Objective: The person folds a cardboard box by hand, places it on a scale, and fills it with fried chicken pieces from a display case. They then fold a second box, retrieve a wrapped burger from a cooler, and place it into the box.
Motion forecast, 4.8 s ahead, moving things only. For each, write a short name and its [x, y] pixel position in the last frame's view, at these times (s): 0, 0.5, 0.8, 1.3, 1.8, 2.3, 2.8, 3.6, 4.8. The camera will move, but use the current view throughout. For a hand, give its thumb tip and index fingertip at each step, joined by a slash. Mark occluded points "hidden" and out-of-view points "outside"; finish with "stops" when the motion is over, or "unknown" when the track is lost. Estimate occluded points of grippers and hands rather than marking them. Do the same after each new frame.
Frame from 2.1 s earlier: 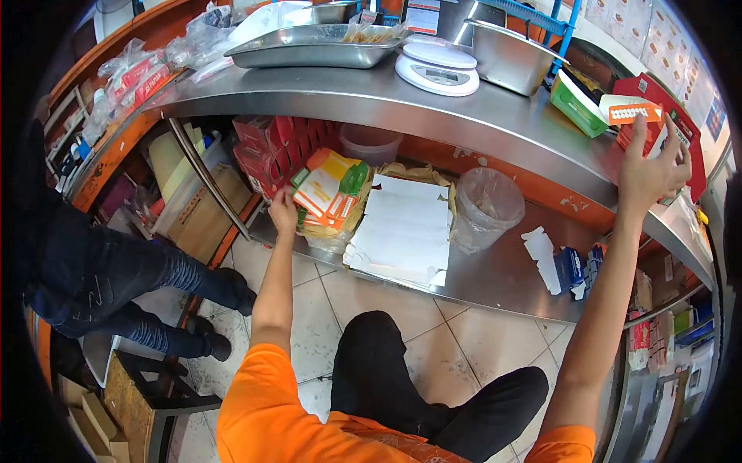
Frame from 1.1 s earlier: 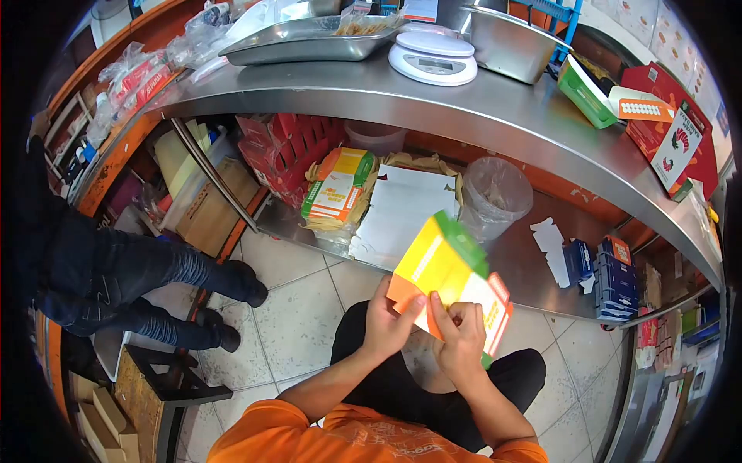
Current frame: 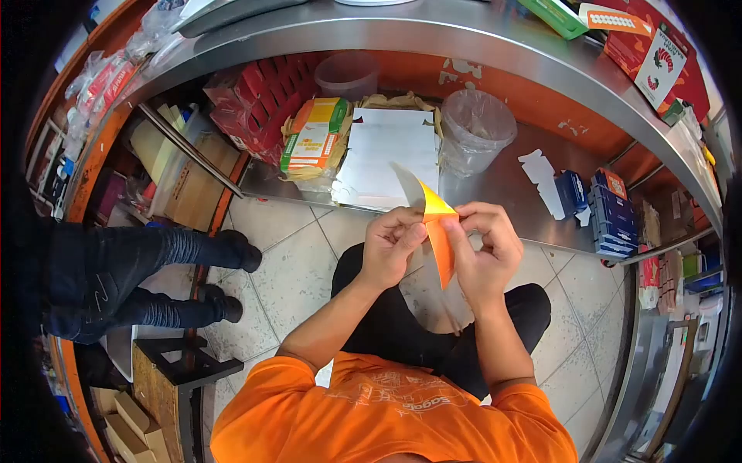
orange, green and yellow cardboard food box: [436, 226] [434, 228] [421, 217] [450, 249] [460, 252] [451, 251] [449, 239] [447, 250] [374, 225]
left hand: [418, 228]/[424, 224] [432, 237]/[433, 229] [444, 250]/[446, 226] [431, 250]/[436, 242] [471, 273]/[478, 216] [456, 238]/[461, 209] [439, 230]/[443, 224] [443, 243]/[448, 235] [431, 244]/[424, 219]
right hand: [444, 225]/[458, 222] [446, 241]/[449, 232] [446, 234]/[450, 227] [470, 238]/[472, 223] [471, 242]/[473, 239] [466, 250]/[461, 244] [477, 239]/[481, 233] [456, 247]/[461, 229] [453, 250]/[458, 242]

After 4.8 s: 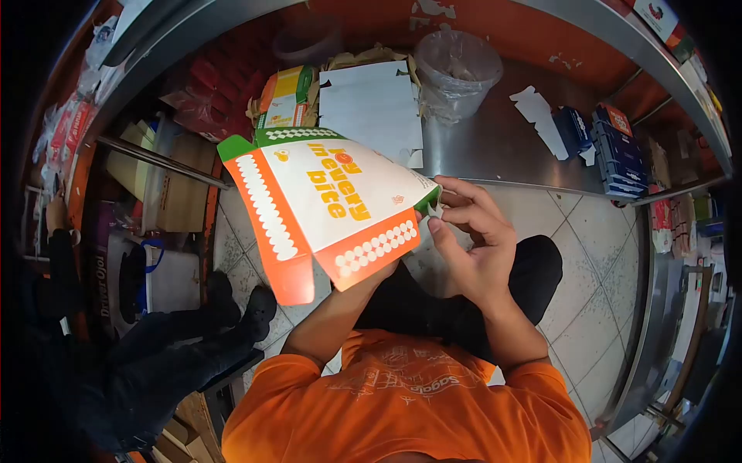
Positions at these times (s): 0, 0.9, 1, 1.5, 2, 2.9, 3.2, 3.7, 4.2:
orange, green and yellow cardboard food box: [336, 208] [370, 195] [367, 172] [444, 196] [484, 208] [376, 173] [378, 177] [416, 198] [430, 236]
left hand: [409, 216]/[398, 189] [433, 240]/[429, 214] [428, 227]/[422, 202] [383, 189]/[379, 166] [430, 233]/[437, 181] [334, 179]/[361, 167] [338, 184]/[368, 174] [384, 202]/[390, 190] [412, 204]/[409, 204]
right hand: [433, 225]/[437, 215] [430, 221]/[441, 220] [433, 217]/[447, 214] [474, 199]/[466, 189] [458, 206]/[460, 192] [437, 224]/[439, 210] [434, 232]/[444, 228] [454, 226]/[457, 185] [464, 220]/[469, 222]

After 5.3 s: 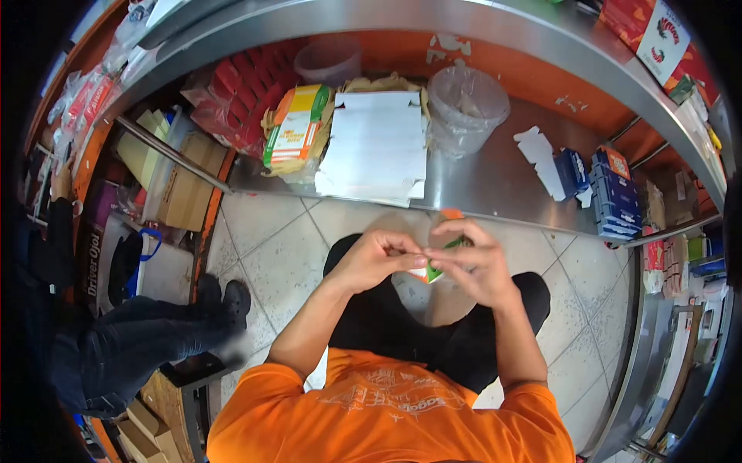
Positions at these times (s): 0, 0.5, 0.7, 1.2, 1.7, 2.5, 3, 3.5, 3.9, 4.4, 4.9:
orange, green and yellow cardboard food box: [431, 264] [495, 270] [689, 319] hidden hidden hidden hidden hidden hidden hidden outside
left hand: [421, 256]/[423, 259] [472, 238]/[488, 208] [680, 242]/[619, 108] unknown
right hand: [439, 266]/[434, 250] [544, 183]/[521, 212] [682, 62]/[635, 93] unknown

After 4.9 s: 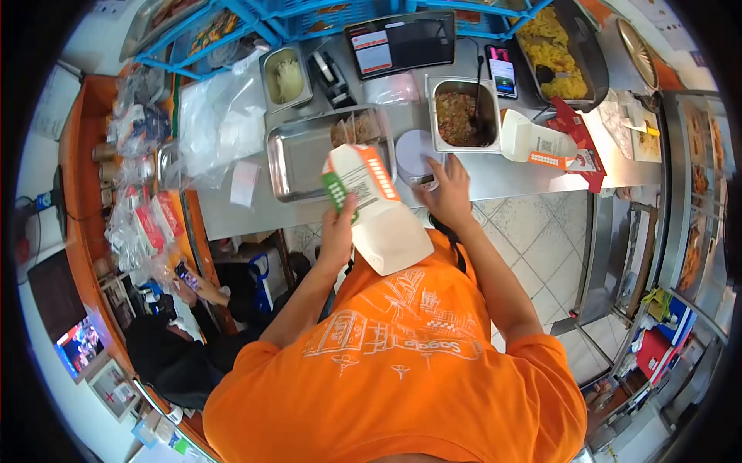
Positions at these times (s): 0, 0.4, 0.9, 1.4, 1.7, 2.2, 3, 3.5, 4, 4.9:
orange, green and yellow cardboard food box: [373, 208] [396, 222] [395, 205] [640, 52] [623, 34] [647, 45] [658, 62] [657, 56] [656, 57] [638, 76]
white digital kitchen scale: [416, 157] [411, 155] [421, 178] [629, 194] [672, 121] [648, 86] [647, 93] [648, 88] [654, 93] [669, 85]
left hand: [354, 196]/[365, 199] [381, 229]/[386, 224] [400, 220]/[395, 199] [639, 47]/[631, 45] [623, 27]/[617, 29] [646, 43]/[639, 40] [659, 65]/[652, 54] [660, 63]/[649, 46] [657, 63]/[648, 45] [641, 81]/[633, 73]
right hand: [423, 185]/[433, 162] [413, 176]/[436, 152] [435, 207]/[444, 173] [641, 200]/[642, 187] [680, 123]/[685, 119] [658, 87]/[662, 76] [661, 100]/[668, 86] [663, 99]/[669, 86] [667, 97]/[669, 88] [672, 93]/[677, 77]

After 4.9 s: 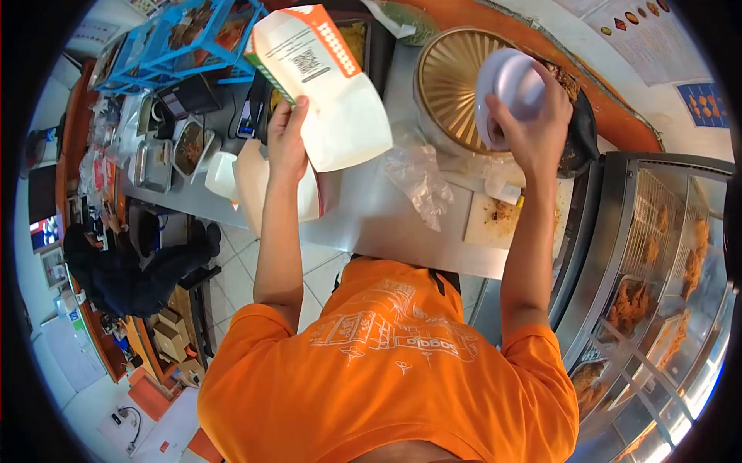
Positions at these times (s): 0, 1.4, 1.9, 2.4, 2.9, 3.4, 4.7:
orange, green and yellow cardboard food box: [325, 90] [375, 214] [412, 186] [426, 178] [421, 180] [428, 181] [422, 177]
white digital kitchen scale: [510, 98] [407, 215] stops
clear plastic glove: [420, 179] [438, 166] [468, 192] [484, 218] [457, 202] [431, 233] [420, 252]
left hand: [306, 98]/[313, 88] [362, 210]/[367, 211] [397, 180]/[396, 183] [419, 165]/[414, 150] [398, 143]/[420, 141] [406, 160]/[421, 163] [389, 182]/[384, 156]
right hand: [489, 110]/[524, 72] [428, 159]/[433, 158] [499, 177]/[506, 172] [512, 218]/[513, 225] [435, 211]/[442, 215] [447, 208]/[449, 213] [444, 230]/[450, 241]

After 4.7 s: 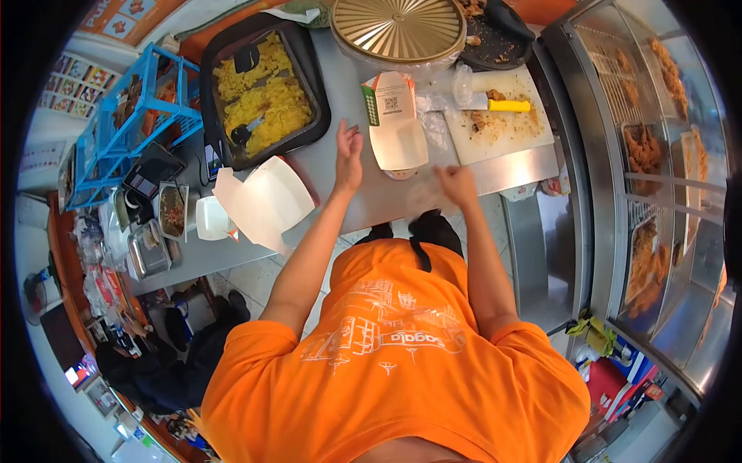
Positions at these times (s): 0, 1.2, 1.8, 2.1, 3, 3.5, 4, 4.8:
clear plastic glove: [427, 197] [188, 321] [91, 326] [105, 293] hidden hidden hidden hidden
clear plastic glove: hidden [193, 344] [136, 334] [122, 326] [124, 327] [187, 333] [364, 315] [571, 208]
left hand: [360, 136]/[346, 122] [196, 348]/[196, 350] [137, 336]/[136, 336] [125, 331]/[124, 331] [128, 331]/[126, 333] [170, 329]/[169, 316] [339, 285]/[354, 276] [549, 227]/[551, 222]
right hand: [436, 161]/[448, 172] [182, 319]/[180, 315] [88, 319]/[88, 322] [103, 291]/[103, 288] [119, 322]/[118, 317] [196, 323]/[186, 319] [403, 321]/[384, 312] [590, 217]/[579, 192]

